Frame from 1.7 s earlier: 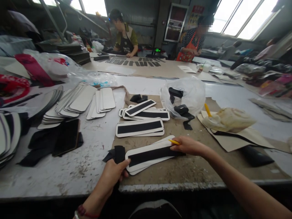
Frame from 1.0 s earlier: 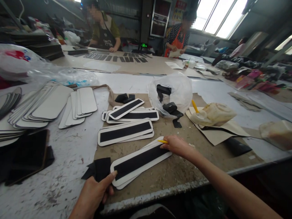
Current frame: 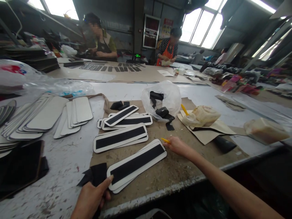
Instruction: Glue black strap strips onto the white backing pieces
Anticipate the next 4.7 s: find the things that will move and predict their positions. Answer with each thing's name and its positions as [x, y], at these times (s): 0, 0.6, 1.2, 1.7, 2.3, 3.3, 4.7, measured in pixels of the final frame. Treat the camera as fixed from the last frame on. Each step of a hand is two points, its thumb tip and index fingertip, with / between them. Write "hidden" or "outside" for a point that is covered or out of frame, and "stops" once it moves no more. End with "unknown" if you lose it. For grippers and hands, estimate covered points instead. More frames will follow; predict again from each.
yellow-handled glue brush: [168, 142] [172, 145] [168, 154] [170, 156] [169, 151] [161, 149] [153, 130]
bunch of black strap strips: [95, 175] [90, 179] [66, 199] [63, 204] [58, 202] [53, 197] [61, 169]
white backing piece: [137, 163] [141, 163] [129, 172] [128, 176] [133, 167] [119, 170] [120, 147]
black strap strip: [137, 163] [141, 162] [129, 172] [128, 176] [133, 166] [119, 169] [120, 147]
left hand: [115, 173]/[109, 198] [109, 177]/[100, 200] [92, 186]/[93, 181] [89, 193]/[89, 180] [82, 191]/[87, 182] [84, 187]/[79, 181] [85, 160]/[84, 162]
right hand: [164, 144]/[166, 146] [163, 146]/[165, 150] [157, 152]/[162, 158] [157, 155]/[163, 160] [156, 150]/[162, 153] [148, 148]/[155, 154] [140, 126]/[146, 133]

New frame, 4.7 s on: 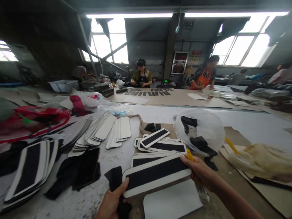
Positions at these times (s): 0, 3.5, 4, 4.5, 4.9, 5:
yellow-handled glue brush: [193, 164] outside [181, 205] [173, 208] [190, 202] [199, 199]
bunch of black strap strips: [115, 179] [134, 196] [134, 201] stops
white backing piece: [156, 173] [158, 165] stops
black strap strip: [156, 173] [158, 164] stops
left hand: [131, 178]/[129, 179] [142, 202]/[139, 215] [146, 207]/outside [144, 208]/outside [145, 208]/outside [146, 209]/outside
right hand: [179, 155]/[184, 164] [289, 162]/[286, 168] [181, 198]/[176, 199] [173, 201]/[170, 202] [188, 197]/[186, 196] [196, 195]/[195, 194]

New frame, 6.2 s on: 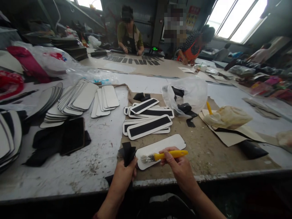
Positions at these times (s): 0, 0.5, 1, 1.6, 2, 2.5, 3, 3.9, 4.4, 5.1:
yellow-handled glue brush: [164, 156] [170, 150] [192, 141] [170, 161] [175, 153] [195, 143] [189, 155] [158, 172] [172, 182] [166, 147]
bunch of black strap strips: [128, 153] [128, 153] [129, 152] [128, 153] [126, 153] [127, 152] [129, 152] [129, 177] [139, 188] [117, 169]
black strap strip: hidden hidden hidden hidden hidden hidden hidden [143, 174] [154, 171] [175, 160]
left hand: [140, 155]/[136, 168] [139, 156]/[136, 169] [141, 155]/[138, 168] [140, 154]/[137, 171] [139, 155]/[137, 167] [140, 155]/[137, 170] [141, 155]/[138, 171] [145, 177]/[146, 196] [154, 190]/[158, 197] [131, 167]/[130, 169]
right hand: [168, 152]/[164, 153] [168, 147]/[166, 149] [191, 140]/[189, 140] [168, 160]/[164, 157] [173, 151]/[171, 151] [194, 142]/[192, 142] [185, 155]/[180, 151] [141, 173]/[145, 173] [156, 177]/[161, 178] [159, 156]/[167, 158]

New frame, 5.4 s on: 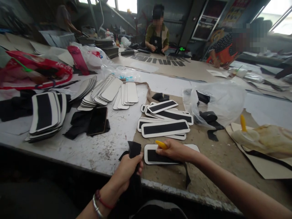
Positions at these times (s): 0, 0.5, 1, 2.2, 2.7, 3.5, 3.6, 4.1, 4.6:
yellow-handled glue brush: [163, 145] [158, 146] [157, 145] [195, 149] [192, 148] [193, 149] [195, 148] [204, 148] [216, 153]
bunch of black strap strips: [134, 151] [137, 149] [139, 146] [142, 146] [142, 146] [142, 146] [142, 146] [141, 146] [139, 148]
white backing piece: [172, 155] [172, 155] [172, 155] [172, 155] [172, 155] [172, 155] [172, 155] [171, 155] [177, 159]
left hand: [146, 154]/[144, 162] [146, 152]/[145, 160] [149, 152]/[147, 159] [153, 153]/[145, 163] [152, 152]/[143, 164] [153, 153]/[145, 161] [152, 153]/[145, 162] [151, 152]/[144, 164] [150, 154]/[140, 167]
right hand: [157, 152]/[163, 158] [156, 150]/[158, 153] [155, 149]/[158, 152] [189, 153]/[191, 153] [187, 153]/[190, 152] [187, 153]/[192, 152] [188, 153]/[194, 152] [197, 149]/[199, 154] [204, 151]/[210, 158]

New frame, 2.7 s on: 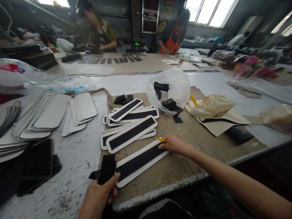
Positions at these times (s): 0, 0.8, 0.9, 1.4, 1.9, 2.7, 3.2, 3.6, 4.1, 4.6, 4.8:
yellow-handled glue brush: [163, 141] [164, 140] [165, 139] [171, 136] [178, 139] [192, 154] [190, 150] [190, 149] [184, 142] [174, 141] [171, 140]
bunch of black strap strips: [107, 169] [106, 170] [106, 170] [104, 171] [98, 178] [88, 184] [85, 182] [88, 178] [92, 174] [85, 172] [84, 167]
white backing piece: [141, 161] [141, 161] [141, 161] [141, 162] [143, 168] [144, 172] [142, 169] [142, 167] [143, 157] [133, 154] [131, 150]
black strap strip: [141, 161] [142, 161] [142, 161] [141, 160] [143, 165] [144, 168] [142, 166] [142, 163] [143, 154] [135, 151] [133, 148]
left hand: [120, 171]/[114, 191] [120, 171]/[114, 186] [120, 171]/[114, 187] [118, 172]/[113, 191] [114, 178]/[106, 201] [105, 183]/[93, 218] [106, 178]/[93, 215] unknown
right hand: [159, 148]/[163, 145] [160, 148]/[165, 143] [160, 147]/[166, 142] [166, 141]/[170, 143] [169, 142]/[176, 145] [177, 146]/[180, 148] [173, 144]/[179, 147] [176, 141]/[177, 143] [168, 134]/[173, 140] [160, 132]/[167, 134] [158, 130]/[164, 132]

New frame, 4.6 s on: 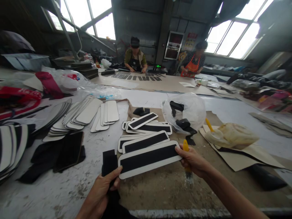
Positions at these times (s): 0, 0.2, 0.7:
yellow-handled glue brush: [187, 159] [184, 158] [177, 130]
bunch of black strap strips: [109, 164] [110, 160] [102, 138]
white backing piece: [150, 159] [148, 156] [150, 136]
black strap strip: [150, 159] [148, 156] [150, 135]
left hand: [124, 165]/[115, 182] [124, 163]/[114, 179] [113, 138]/[113, 141]
right hand: [175, 147]/[180, 151] [173, 145]/[178, 149] [168, 129]/[171, 133]

